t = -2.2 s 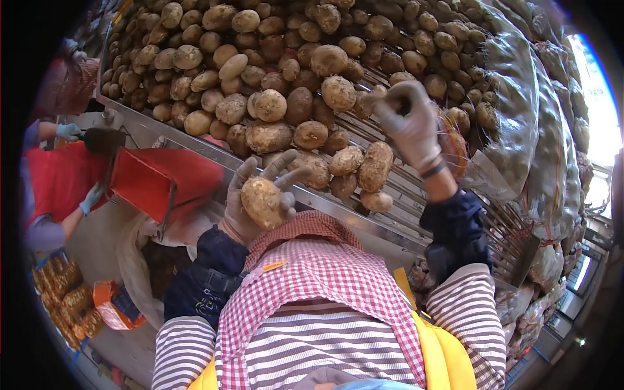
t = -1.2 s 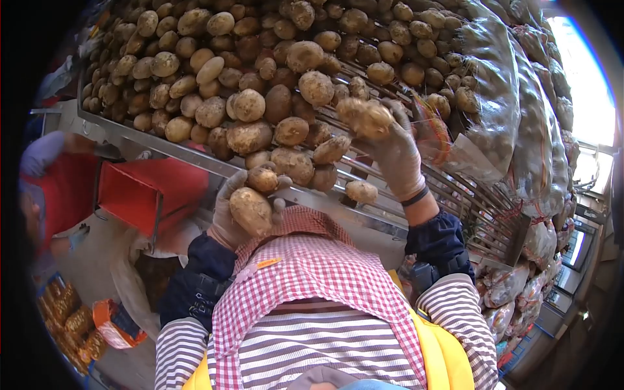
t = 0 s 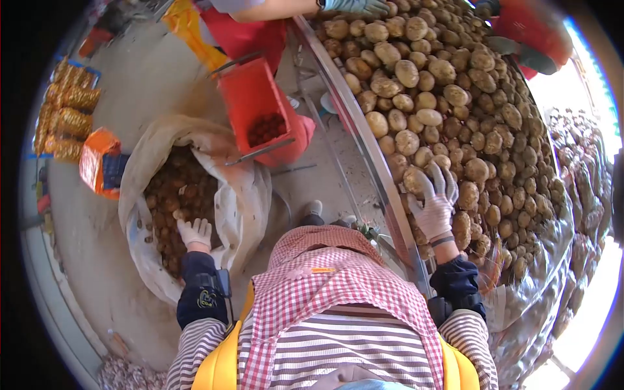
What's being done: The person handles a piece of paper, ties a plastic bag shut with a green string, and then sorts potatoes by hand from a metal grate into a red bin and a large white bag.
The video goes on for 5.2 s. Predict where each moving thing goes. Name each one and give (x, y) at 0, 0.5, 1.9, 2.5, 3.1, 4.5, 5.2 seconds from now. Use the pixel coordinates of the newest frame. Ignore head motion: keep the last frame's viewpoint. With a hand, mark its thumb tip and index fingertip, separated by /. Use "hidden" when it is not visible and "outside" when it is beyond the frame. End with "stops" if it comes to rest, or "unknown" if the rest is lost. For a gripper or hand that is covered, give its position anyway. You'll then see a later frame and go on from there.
large round tan potato: hidden hidden (439, 59) (430, 9) hidden hidden hidden
rough scabby potato: hidden hidden hidden hidden (346, 39) (349, 37) (319, 166)
left hand: (179, 217)/(191, 217) (385, 132)/(385, 94) (406, 51)/(417, 42) (395, 6)/outside (355, 50)/(350, 30) (359, 43)/(355, 28) (312, 156)/(321, 149)
right hand: (413, 197)/(418, 173) (427, 205)/(441, 175) (436, 97)/(443, 92) (423, 21)/(423, 14) (461, 84)/(468, 64) (451, 40)/(431, 44) (397, 109)/(401, 86)

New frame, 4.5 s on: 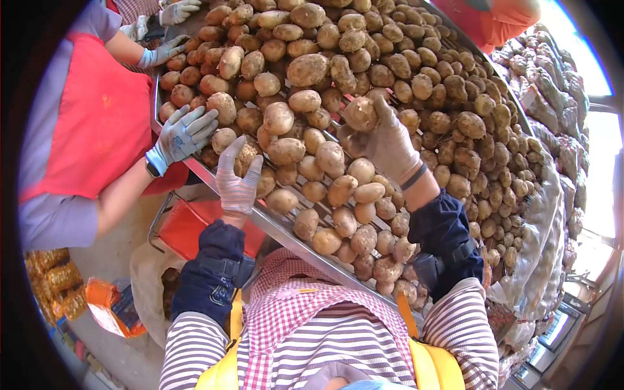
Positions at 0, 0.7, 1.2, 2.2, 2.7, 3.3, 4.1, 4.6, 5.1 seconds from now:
rough scabby potato: (244, 159) (300, 309) hidden hidden hidden hidden hidden hidden hidden
smooth round tan potato: hidden hidden hidden hidden hidden hidden hidden (388, 223) (343, 238)
left hand: (258, 159)/(242, 139) (291, 310)/(293, 293) (217, 338)/(218, 326) (347, 225)/(363, 189) (307, 124)/(321, 100) (295, 53)/(278, 20) (334, 164)/(324, 138) (345, 201)/(365, 205) (343, 212)/(348, 192)
right hand: (377, 98)/(350, 109) (341, 222)/(335, 202) (341, 260)/(329, 245) (366, 250)/(361, 225) (324, 164)/(317, 133) (386, 82)/(384, 58) (380, 97)/(377, 84) (381, 242)/(382, 198) (402, 205)/(415, 173)

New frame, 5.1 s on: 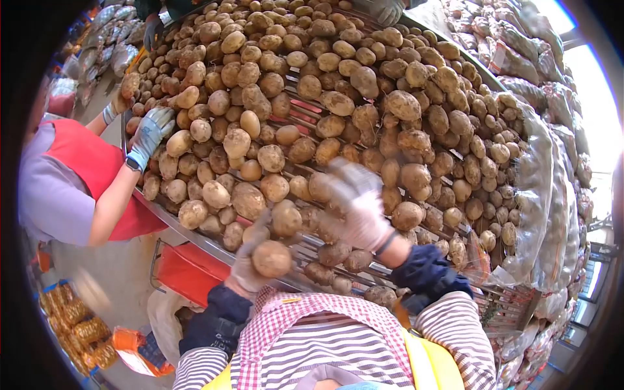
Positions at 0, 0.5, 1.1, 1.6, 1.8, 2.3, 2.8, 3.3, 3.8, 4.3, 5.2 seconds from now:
smooth round tan potato: (272, 258) (216, 223) (215, 224) (217, 224) (218, 223) (218, 222) (218, 221) (224, 235) (226, 235) (224, 235) (209, 338)
left hand: (258, 235)/(275, 214) (230, 223)/(198, 208) (230, 226)/(200, 211) (232, 227)/(203, 208) (231, 225)/(203, 207) (232, 222)/(206, 205) (232, 219)/(205, 204) (237, 236)/(211, 219) (240, 234)/(213, 219) (239, 235)/(211, 221) (200, 351)/(197, 332)
right hand: (324, 215)/(326, 179) (370, 130)/(370, 94) (285, 40)/(275, 17) (307, 141)/(274, 136) (298, 106)/(273, 109) (344, 186)/(331, 177) (350, 225)/(345, 219) (398, 167)/(395, 160) (336, 151)/(331, 146) (270, 179)/(258, 173) (250, 241)/(248, 235)

